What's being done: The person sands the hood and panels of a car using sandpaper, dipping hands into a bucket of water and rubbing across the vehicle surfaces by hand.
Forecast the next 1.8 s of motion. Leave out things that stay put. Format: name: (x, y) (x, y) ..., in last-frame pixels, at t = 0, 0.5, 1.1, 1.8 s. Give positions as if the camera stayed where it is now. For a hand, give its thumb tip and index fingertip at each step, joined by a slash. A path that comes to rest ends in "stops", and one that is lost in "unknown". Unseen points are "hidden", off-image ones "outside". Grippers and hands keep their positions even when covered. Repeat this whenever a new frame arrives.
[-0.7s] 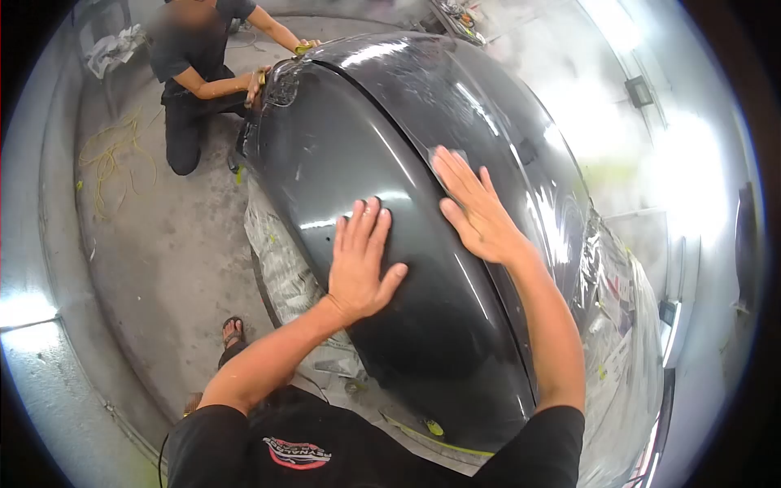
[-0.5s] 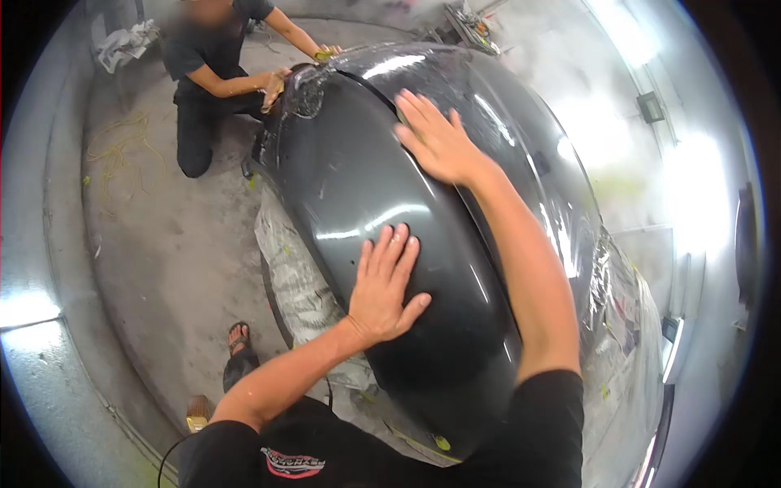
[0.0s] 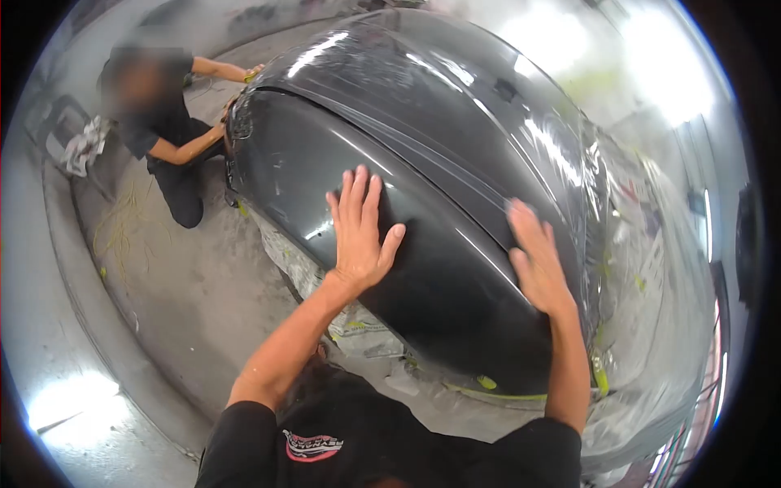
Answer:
small grey sandpaper piece: (517, 213) (557, 258) (311, 71) (268, 74)
left hand: (405, 225)/(379, 177) (397, 181)/(385, 125) (330, 180)/(307, 134) (327, 191)/(310, 138)
right hand: (514, 251)/(514, 211) (548, 287)/(557, 251) (303, 97)/(303, 73) (272, 87)/(266, 81)

